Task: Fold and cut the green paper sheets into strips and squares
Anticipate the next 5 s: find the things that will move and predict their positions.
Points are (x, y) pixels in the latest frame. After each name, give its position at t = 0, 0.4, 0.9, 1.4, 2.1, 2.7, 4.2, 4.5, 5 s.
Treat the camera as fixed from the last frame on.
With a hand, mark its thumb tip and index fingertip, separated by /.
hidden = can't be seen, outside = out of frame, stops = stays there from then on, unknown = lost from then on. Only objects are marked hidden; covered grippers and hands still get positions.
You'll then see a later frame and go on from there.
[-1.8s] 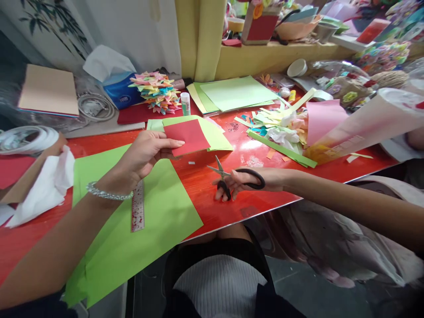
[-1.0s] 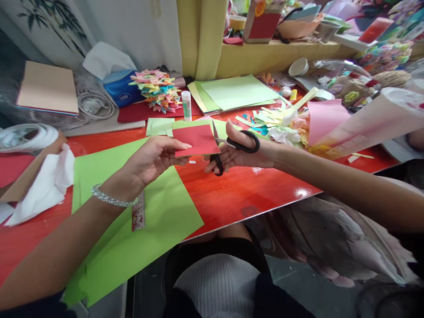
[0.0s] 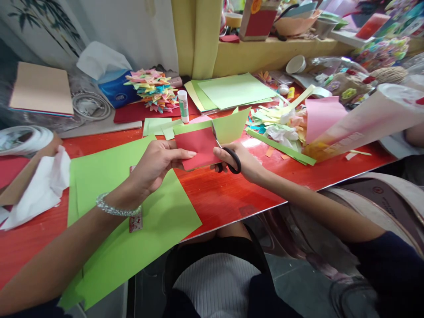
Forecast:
black-handled scissors: (224, 153) (223, 153) (221, 154) (222, 152) (218, 143) (221, 145) (224, 129) (227, 156) (216, 160)
red paper square: (198, 148) (198, 147) (197, 147) (200, 153) (193, 168) (190, 154) (185, 142) (169, 123) (173, 127)
partly cut green paper sheets: (229, 126) (224, 128) (224, 129) (230, 132) (225, 137) stops
bright green paper squares: hidden hidden hidden hidden (196, 146) (205, 154) (207, 141) (191, 114) (196, 113)
left hand: (199, 155)/(196, 153) (198, 154)/(195, 153) (196, 153)/(195, 153) (196, 158)/(198, 156) (191, 168)/(190, 165) (185, 155)/(196, 144) (193, 151)/(191, 147) (183, 133)/(171, 141) (188, 136)/(174, 147)
right hand: (211, 148)/(218, 166) (210, 150)/(217, 166) (209, 150)/(218, 167) (210, 146)/(223, 165) (203, 155)/(212, 143) (207, 150)/(209, 141) (207, 133)/(211, 127) (213, 159)/(209, 152) (201, 166)/(198, 159)

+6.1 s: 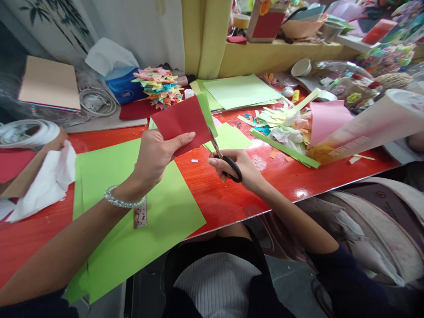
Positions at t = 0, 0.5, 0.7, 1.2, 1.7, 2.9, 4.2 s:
black-handled scissors: (221, 158) (224, 159) (223, 159) (224, 157) (224, 157) (227, 155) (234, 179)
red paper square: (182, 125) (190, 133) (191, 134) (193, 138) (195, 140) (196, 143) (212, 142)
bright green paper squares: (205, 112) (212, 121) (211, 121) hidden hidden hidden (193, 140)
left hand: (197, 136)/(184, 144) (202, 142)/(195, 141) (204, 144)/(199, 141) (205, 146)/(200, 146) (206, 149)/(201, 153) (207, 155)/(204, 155) (204, 145)/(198, 150)
right hand: (207, 161)/(213, 168) (209, 159)/(217, 171) (209, 159)/(219, 172) (209, 156)/(208, 149) (210, 154)/(218, 132) (216, 152)/(223, 153) (218, 144)/(214, 138)

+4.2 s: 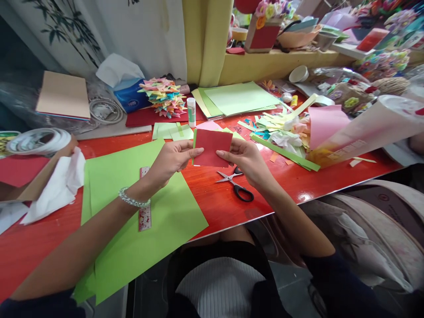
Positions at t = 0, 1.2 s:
red paper square: (213, 148) (234, 134)
bright green paper squares: (195, 146) (203, 142)
left hand: (206, 150)/(200, 155) (200, 150)/(187, 157)
right hand: (219, 149)/(215, 143) (244, 132)/(241, 139)

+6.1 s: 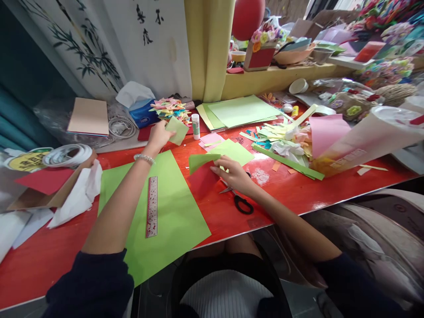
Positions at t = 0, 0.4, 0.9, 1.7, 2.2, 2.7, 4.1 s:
red paper square: (204, 179) (198, 147) (195, 157) (193, 161) (237, 114) (298, 95) (245, 192)
partly cut green paper sheets: (232, 153) (232, 153) (232, 153) (232, 153) (232, 153) (232, 153) (230, 171)
bright green paper squares: (201, 162) (197, 136) (190, 145) (192, 143) (175, 140) (181, 144) hidden
pale green paper squares: (177, 131) (187, 132) (188, 139) hidden hidden hidden hidden
small pink paper squares: (211, 140) (211, 140) (211, 140) (211, 140) (211, 140) (211, 140) (231, 110)
left hand: (178, 131)/(174, 124) (187, 142)/(189, 130) (197, 157)/(194, 141) (197, 149)/(188, 139) (175, 143)/(171, 133) (182, 147)/(178, 131) (217, 116)/(226, 118)
right hand: (211, 166)/(217, 173) (206, 142)/(212, 148) (201, 148)/(208, 153) (199, 150)/(201, 156) (244, 115)/(240, 120) (282, 105)/(279, 106) (241, 177)/(230, 168)

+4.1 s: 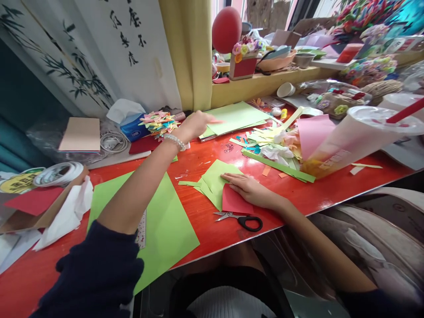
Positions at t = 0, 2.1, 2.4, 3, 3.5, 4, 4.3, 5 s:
red paper square: (236, 201) (218, 149) stops
partly cut green paper sheets: (217, 180) (219, 189) stops
bright green paper squares: hidden hidden (132, 149) (137, 149) (142, 147) (137, 146) (113, 137) (126, 145)
small pink paper squares: (214, 120) (194, 129) stops
left hand: (202, 126)/(213, 127) (167, 159)/(172, 164) (157, 169)/(156, 164) (157, 153)/(154, 155) (163, 166)/(166, 156) (157, 146)/(159, 152) (154, 134)/(153, 135) (161, 149)/(162, 143)
right hand: (230, 185)/(219, 176) (170, 159)/(168, 158) (172, 156)/(170, 158) (173, 153)/(175, 157) (173, 152)/(175, 156) (173, 154)/(175, 156) (173, 151)/(157, 141) (167, 151)/(163, 140)

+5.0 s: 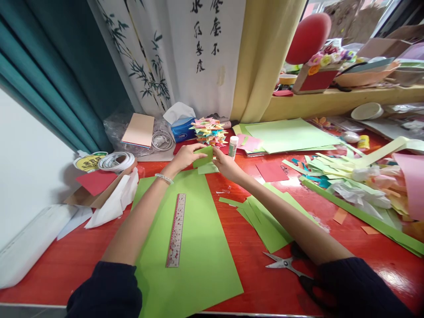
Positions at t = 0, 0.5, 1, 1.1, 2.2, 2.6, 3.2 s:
bright green paper squares: (203, 156) (176, 160) stops
pale green paper squares: (208, 168) (208, 166) (208, 162) (207, 163) (212, 160) (213, 147) (212, 156)
left hand: (208, 156)/(209, 150) (176, 153)/(179, 150) (179, 152)/(180, 143) (188, 155)/(189, 151) (211, 158)/(205, 157) (205, 155)/(207, 147) (207, 160)/(211, 146)
right hand: (213, 159)/(210, 147) (215, 173)/(207, 157) (219, 167)/(214, 168) (218, 167)/(214, 168) (218, 167)/(218, 169) unknown

